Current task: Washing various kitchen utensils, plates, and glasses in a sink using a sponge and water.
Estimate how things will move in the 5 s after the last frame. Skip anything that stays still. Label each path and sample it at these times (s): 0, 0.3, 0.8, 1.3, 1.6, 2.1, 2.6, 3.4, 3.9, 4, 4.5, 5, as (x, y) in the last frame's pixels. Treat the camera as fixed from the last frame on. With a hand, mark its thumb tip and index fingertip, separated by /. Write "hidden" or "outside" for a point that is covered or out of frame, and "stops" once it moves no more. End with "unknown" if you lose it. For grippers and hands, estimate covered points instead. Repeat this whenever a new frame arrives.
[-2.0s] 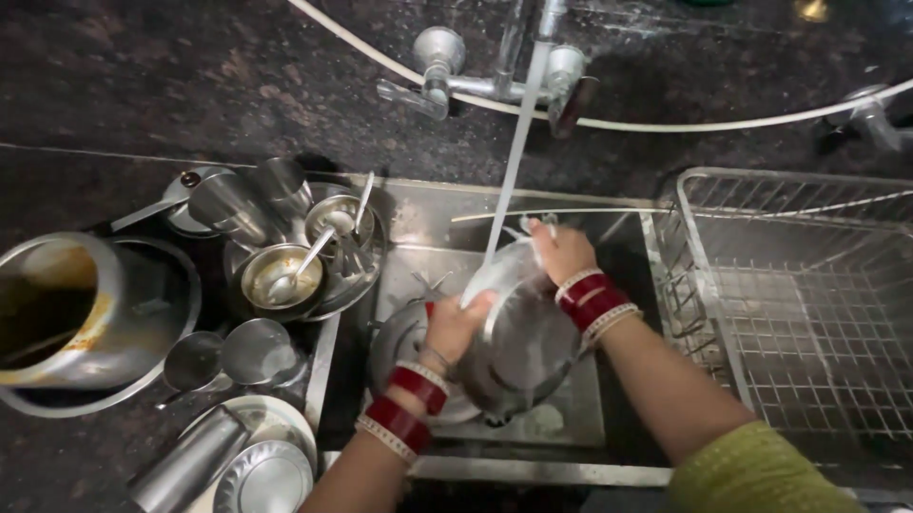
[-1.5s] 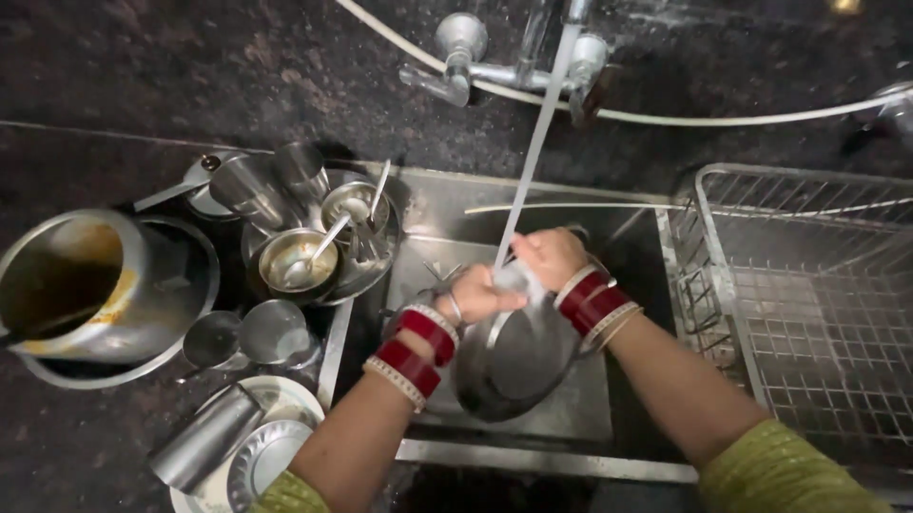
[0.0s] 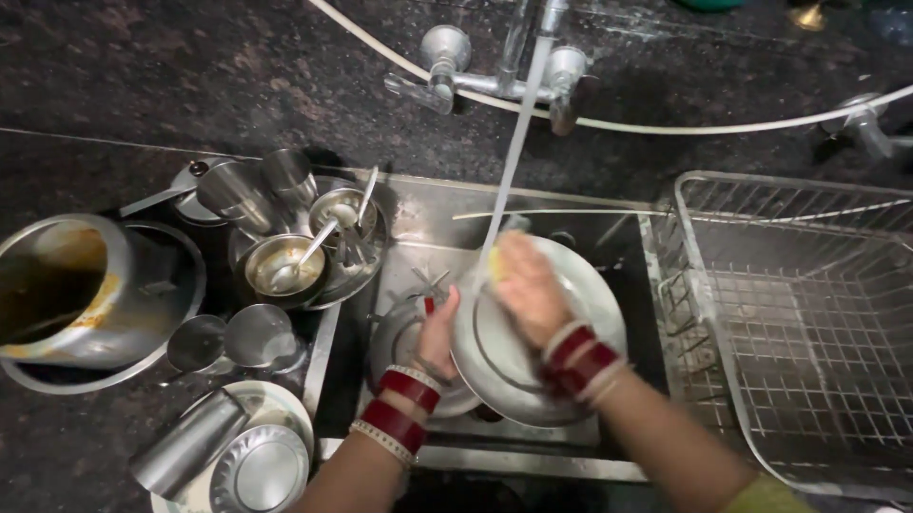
round steel plate: (539, 331) (505, 297) (501, 295) (483, 330) (467, 322) (489, 297) (516, 327) (480, 316) (482, 339) (478, 328) (510, 298) (509, 325)
yellow-green sponge: (499, 265) (500, 337) (460, 355) (546, 323) (546, 281) outside stops
left hand: (448, 283)/(486, 285) (420, 274)/(463, 274) (419, 269)/(458, 280) (414, 281)/(432, 292) (398, 279)/(432, 281) (414, 278)/(444, 286) (430, 293)/(472, 292) (394, 280)/(433, 279) (514, 300)/(508, 260) (511, 295)/(506, 257) (443, 276)/(457, 284) (425, 299)/(450, 326)
right hand: (504, 292)/(499, 265) (518, 363)/(501, 330) (466, 386)/(456, 331) (538, 302)/(542, 321) (561, 265)/(562, 266) outside (481, 295)/(497, 263) (501, 390)/(477, 360) (552, 332)/(539, 321) (555, 327)/(543, 317) (585, 309)/(571, 301) (464, 285)/(462, 261)

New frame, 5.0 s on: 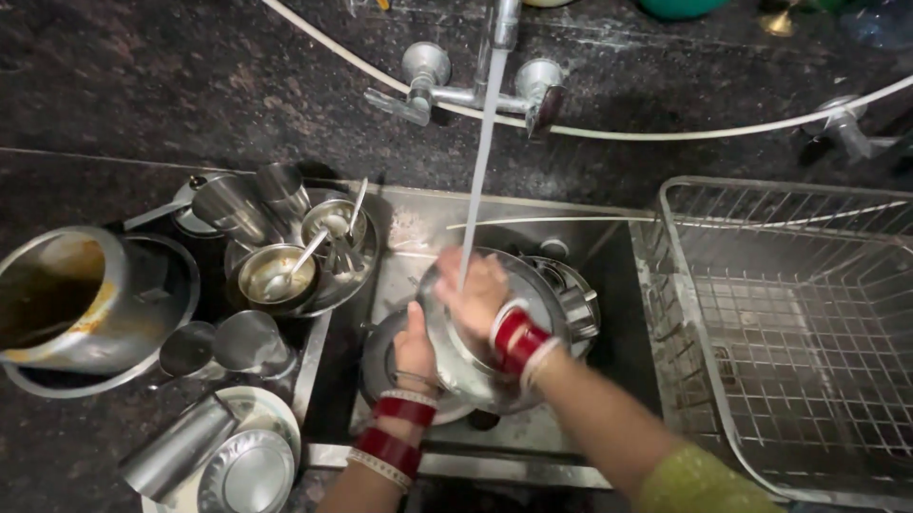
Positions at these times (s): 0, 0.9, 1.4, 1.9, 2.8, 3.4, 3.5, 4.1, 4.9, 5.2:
round steel plate: (494, 331) (477, 314) (506, 294) outside outside outside outside hidden hidden (872, 345)
steel tumbler: (253, 345) (253, 345) (253, 345) (253, 345) (253, 345) (253, 345) (253, 345) (253, 345) (465, 290) (487, 296)
left hand: (412, 305)/(438, 332) (414, 276)/(461, 285) (422, 259)/(460, 260) (762, 284)/(758, 274) (867, 361)/(853, 379) (863, 383)/(833, 398) (849, 370)/(819, 377) (550, 277)/(554, 257) (446, 296)/(437, 278) (469, 278)/(487, 281)
right hand: (448, 291)/(447, 267) (493, 290)/(518, 253) (546, 343)/(570, 295) outside outside outside outside (694, 363)/(686, 340) (471, 319)/(476, 312) (494, 325)/(487, 315)

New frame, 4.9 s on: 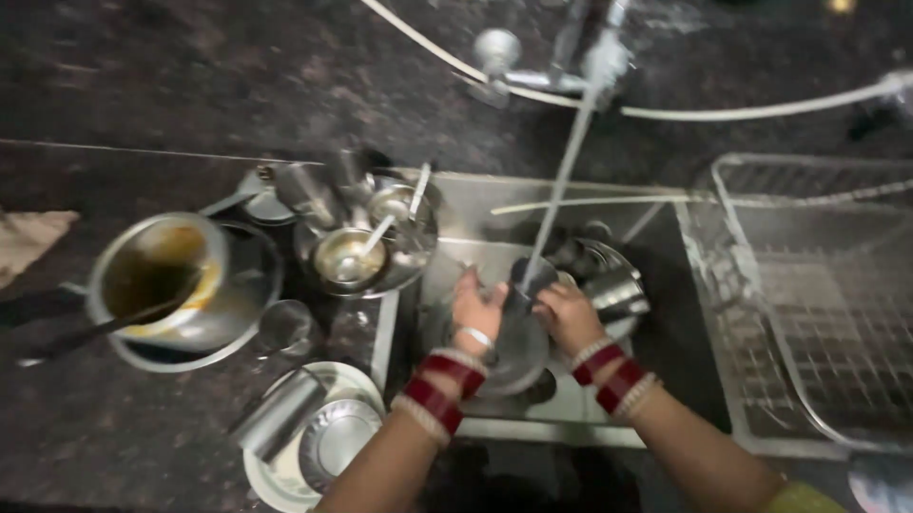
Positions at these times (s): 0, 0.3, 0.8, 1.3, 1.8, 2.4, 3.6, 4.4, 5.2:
steel tumbler: (525, 284) (543, 290) (529, 303) (509, 304) (525, 295) (565, 304) (594, 305) (808, 350) hidden
left hand: (503, 290)/(493, 271) (519, 271)/(537, 274) (525, 278)/(534, 285) (512, 285)/(508, 288) (547, 297)/(532, 276) (555, 281)/(555, 285) (526, 285)/(539, 282) (731, 320)/(737, 291) (539, 316)/(534, 302)
right hand: (532, 312)/(537, 305) (555, 318)/(549, 308) (511, 297)/(504, 303) (512, 326)/(515, 323) (521, 301)/(521, 275) (567, 290)/(553, 288) (578, 336)/(602, 267) (775, 387)/(792, 338) (711, 348)/(692, 307)

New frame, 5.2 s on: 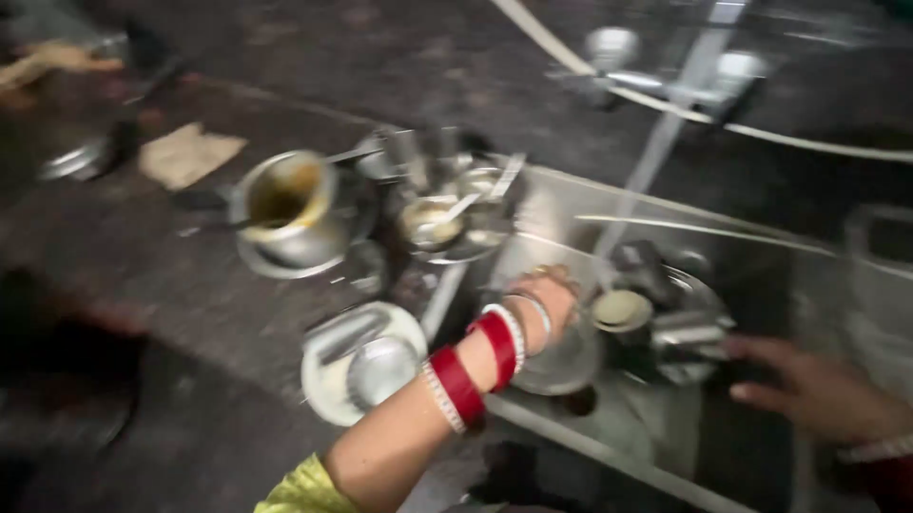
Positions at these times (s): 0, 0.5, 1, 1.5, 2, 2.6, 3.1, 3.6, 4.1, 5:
tall steel tumbler: (344, 333) (344, 333) (318, 292) (518, 292) (552, 299) (545, 302) (559, 309) (571, 297) (576, 317) (590, 278)
left hand: (565, 315)/(564, 301) (290, 305)/(282, 305) (309, 326)/(318, 307) (485, 322)/(493, 297) (527, 286)/(552, 288) (543, 283)/(550, 296) (557, 284)/(572, 291) (585, 307)/(573, 274) (558, 294)/(546, 278) (585, 280)/(581, 248)
right hand: (744, 392)/(736, 347) (469, 346)/(457, 321) (456, 334)/(451, 323) (536, 331)/(524, 320) (566, 326)/(559, 312) (533, 327)/(538, 311) (554, 318)/(550, 315) (573, 290)/(582, 273) (604, 307)/(577, 308) (589, 297)/(568, 291)

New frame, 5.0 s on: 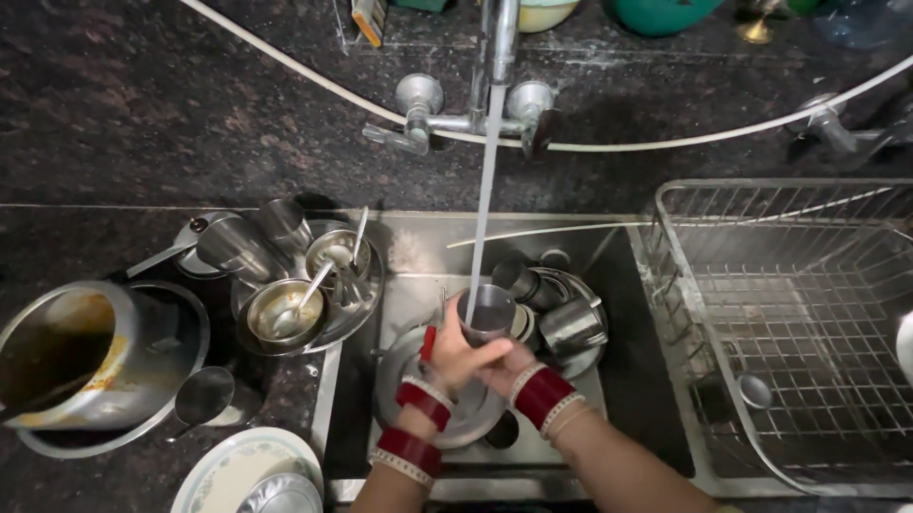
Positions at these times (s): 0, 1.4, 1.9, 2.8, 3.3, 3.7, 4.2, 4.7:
tall steel tumbler: (486, 315) (482, 350) (801, 269) (732, 365) stops
small steel tumbler: (213, 398) (213, 398) (213, 398) (213, 398) (213, 398) (213, 398) (316, 375) (474, 344)
steel spoon: (191, 429) hidden hidden hidden hidden hidden (247, 478) (218, 506)
left hand: (482, 325)/(469, 291) (440, 327)/(469, 324) (475, 304)/(476, 309) (467, 333)/(456, 331) (207, 408)/(172, 426) (119, 470)/(132, 486) (209, 506)/outside (431, 353)/(454, 372)
right hand: (493, 325)/(472, 325) (494, 382)/(506, 323) (777, 297)/(820, 234) (724, 320)/(718, 299) (425, 430)/(415, 411) (294, 427)/(271, 405) (351, 400)/(333, 392) (493, 382)/(481, 367)

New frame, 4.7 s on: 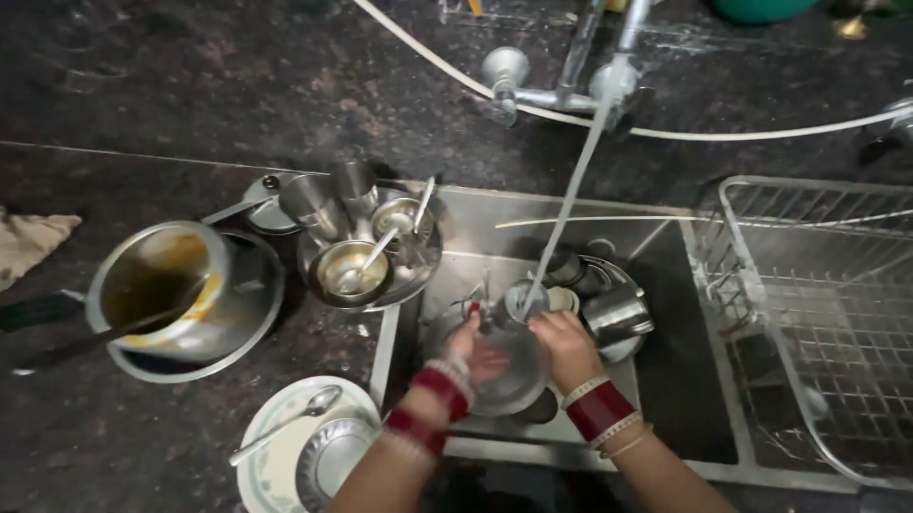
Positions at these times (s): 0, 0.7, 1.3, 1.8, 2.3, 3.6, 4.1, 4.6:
small steel tumbler: (526, 301) (498, 297) (497, 294) (508, 294) (526, 300) (600, 278) (832, 246) (722, 254)
left hand: (473, 312)/(493, 332) (496, 282)/(507, 295) (495, 281)/(512, 285) (526, 290)/(512, 280) (531, 315)/(512, 269) (519, 305)/(512, 294) (488, 275)/(501, 276) unknown
right hand: (542, 338)/(532, 323) (498, 312)/(491, 309) (505, 337)/(501, 328) (549, 335)/(538, 325) (538, 275)/(524, 281) (597, 267)/(620, 228) (891, 246)/(835, 253) (717, 273)/(732, 241)

